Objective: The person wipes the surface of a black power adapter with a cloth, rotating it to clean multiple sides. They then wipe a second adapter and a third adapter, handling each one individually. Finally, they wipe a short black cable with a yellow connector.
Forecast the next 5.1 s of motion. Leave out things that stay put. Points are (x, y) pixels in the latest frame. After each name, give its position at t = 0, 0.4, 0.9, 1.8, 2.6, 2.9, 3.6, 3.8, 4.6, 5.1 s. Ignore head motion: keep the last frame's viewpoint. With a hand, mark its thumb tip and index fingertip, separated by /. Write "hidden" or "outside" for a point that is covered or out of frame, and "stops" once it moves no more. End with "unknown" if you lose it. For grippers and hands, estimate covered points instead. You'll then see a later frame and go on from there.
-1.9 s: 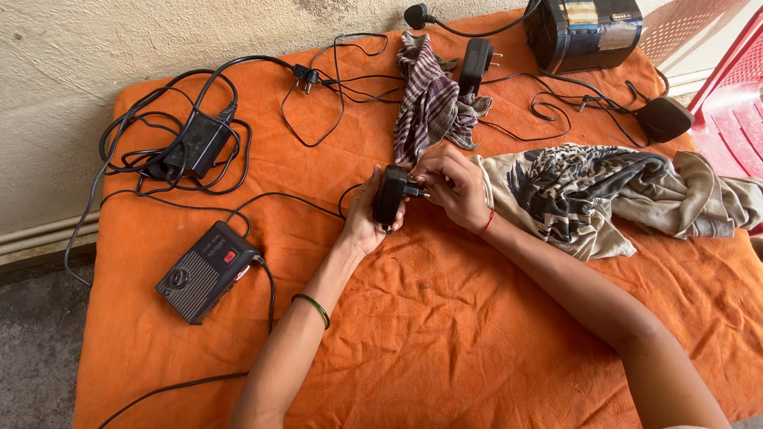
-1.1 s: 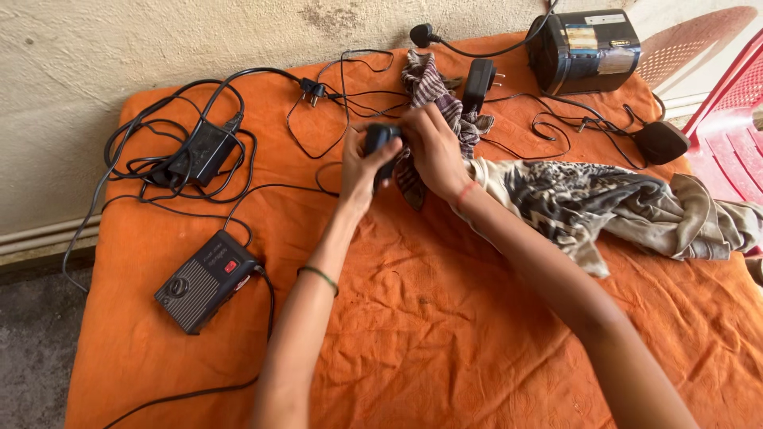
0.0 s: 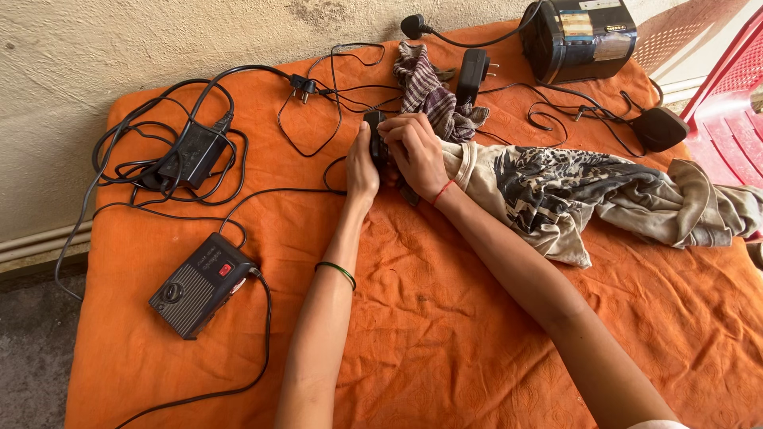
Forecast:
left hand: (358, 124)/(378, 123) (341, 122)/(374, 140) (356, 125)/(381, 148) (366, 127)/(394, 149) (353, 127)/(385, 140) (354, 126)/(386, 145) (379, 131)/(384, 146) (378, 129)/(378, 141) (383, 131)/(377, 129) (394, 132)/(382, 129)
right hand: (389, 139)/(392, 137) (390, 132)/(388, 130) (343, 253)/(314, 226) (398, 156)/(382, 133) (403, 135)/(400, 123) (393, 141)/(392, 113) (407, 129)/(413, 118) (397, 147)/(391, 121) (426, 120)/(420, 109) (408, 140)/(406, 115)

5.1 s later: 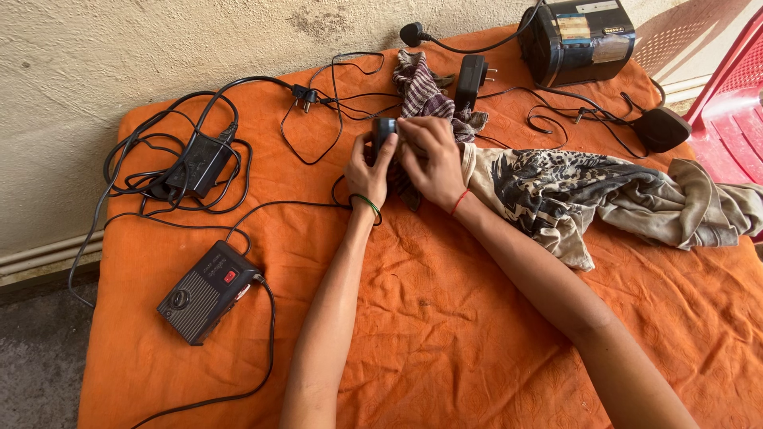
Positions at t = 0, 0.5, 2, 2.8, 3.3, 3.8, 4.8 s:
black power adapter with thin cord: (383, 135) (389, 140) (385, 140) (390, 147) (387, 144) (392, 145) (392, 152)
left hand: (392, 139)/(382, 136) (396, 145)/(388, 146) (373, 133)/(392, 155) (381, 136)/(393, 156) (378, 134)/(392, 155) (377, 134)/(397, 157) (380, 139)/(402, 151)
right hand: (407, 146)/(403, 123) (414, 151)/(411, 129) (393, 144)/(395, 112) (413, 143)/(421, 137) (410, 142)/(411, 129) (410, 138)/(407, 129) (415, 138)/(414, 129)

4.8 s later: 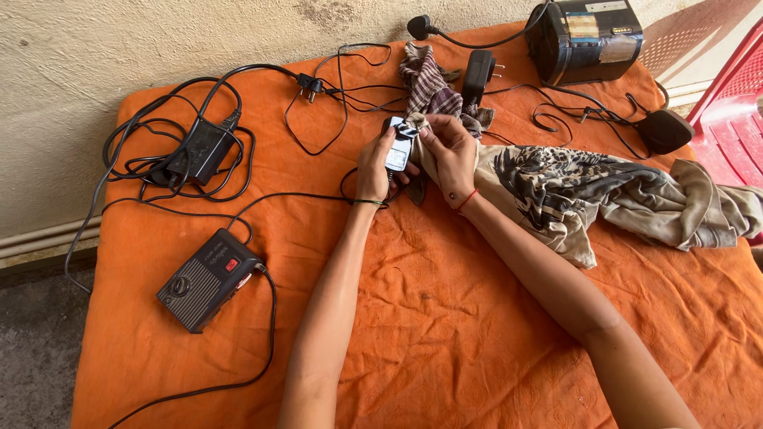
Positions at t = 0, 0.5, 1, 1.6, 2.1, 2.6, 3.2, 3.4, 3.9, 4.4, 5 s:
black power adapter with thin cord: (398, 143) (384, 133) (374, 136) (378, 136) (393, 132) stops
left hand: (387, 130)/(408, 143) (368, 131)/(387, 141) (356, 130)/(383, 120) (359, 129)/(381, 136) (374, 129)/(391, 152) (377, 128)/(393, 150) (384, 127)/(395, 137) stops
right hand: (422, 130)/(421, 120) (391, 167)/(385, 156) (406, 149)/(405, 139) (405, 154)/(397, 144) (403, 154)/(398, 140) (397, 167)/(394, 158) (396, 165)/(400, 155) stops

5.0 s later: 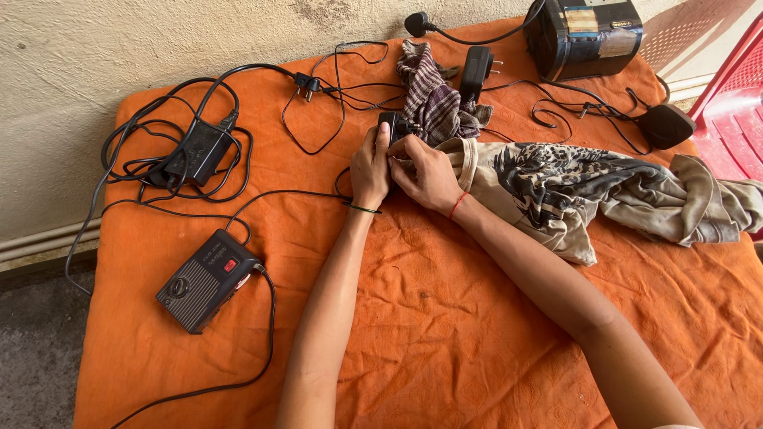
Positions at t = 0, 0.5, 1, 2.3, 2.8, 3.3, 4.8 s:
black power adapter with thin cord: (392, 129) (391, 129) (391, 129) (392, 127) (379, 134) (377, 133) (339, 90)
left hand: (383, 126)/(391, 136) (383, 126)/(391, 136) (382, 126)/(392, 135) (377, 125)/(395, 134) (358, 126)/(384, 134) (353, 126)/(384, 136) (314, 102)/(342, 72)
right hand: (392, 164)/(398, 153) (392, 164)/(395, 153) (393, 165)/(396, 153) (393, 155)/(398, 145) (396, 157)/(394, 144) (394, 152)/(393, 138) (386, 165)/(396, 164)

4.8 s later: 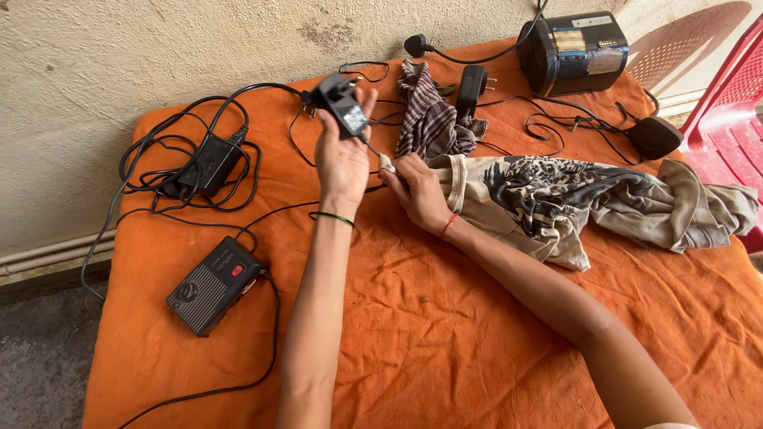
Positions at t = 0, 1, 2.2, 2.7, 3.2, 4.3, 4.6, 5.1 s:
black power adapter with thin cord: (342, 106) (381, 159) (353, 176) (366, 180) (407, 183) (411, 163) (420, 183) (424, 186)
beige cloth with black print: (584, 203) (581, 199) (551, 201) (559, 201) (578, 204) (580, 200) (589, 199) (594, 200)
left hand: (319, 116)/(344, 89) (379, 131)/(398, 113) (358, 200)/(355, 189) (298, 135)/(301, 133) (258, 125)/(254, 118) (384, 150)/(369, 149) (401, 172)/(368, 171) (423, 164)/(411, 149)
right hand: (386, 175)/(395, 174) (397, 150)/(402, 146) (440, 99)/(444, 118) (430, 108)/(429, 127) (480, 74)/(473, 93) (417, 138)/(411, 127) (458, 96)/(458, 94) (432, 146)/(426, 137)

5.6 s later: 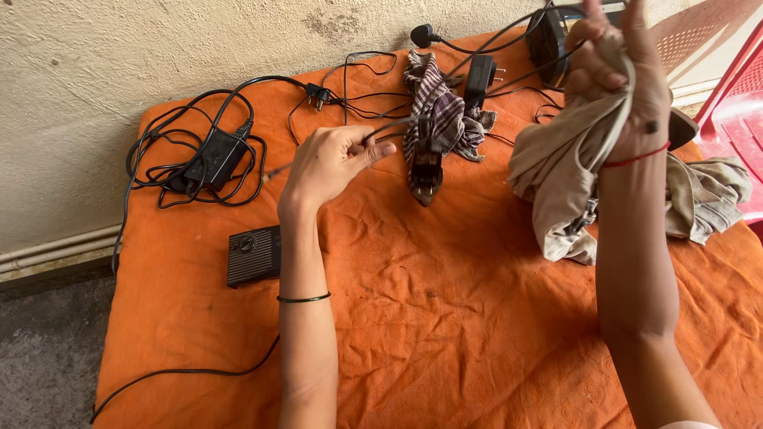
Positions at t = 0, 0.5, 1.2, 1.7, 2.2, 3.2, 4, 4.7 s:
black power adapter with thin cord: (426, 170) (360, 178) (359, 177) (380, 188) (377, 169) (378, 147) (368, 149) (369, 171)
beige cloth with black print: (584, 173) (621, 158) (620, 193) (583, 191) (642, 172) (646, 203) stops
left hand: (393, 149)/(369, 154) (315, 116)/(312, 158) (339, 115)/(335, 119) (389, 142)/(397, 149) (382, 187)/(374, 122) (374, 162)/(378, 132) (375, 154)/(367, 124) (385, 132)/(389, 135)
right hand: (656, 2)/(591, 1) outside (516, 70)/(554, 33) (402, 106)/(405, 103) outside/(756, 36) (480, 67)/(483, 67) (426, 143)/(420, 135) (434, 109)/(426, 92)

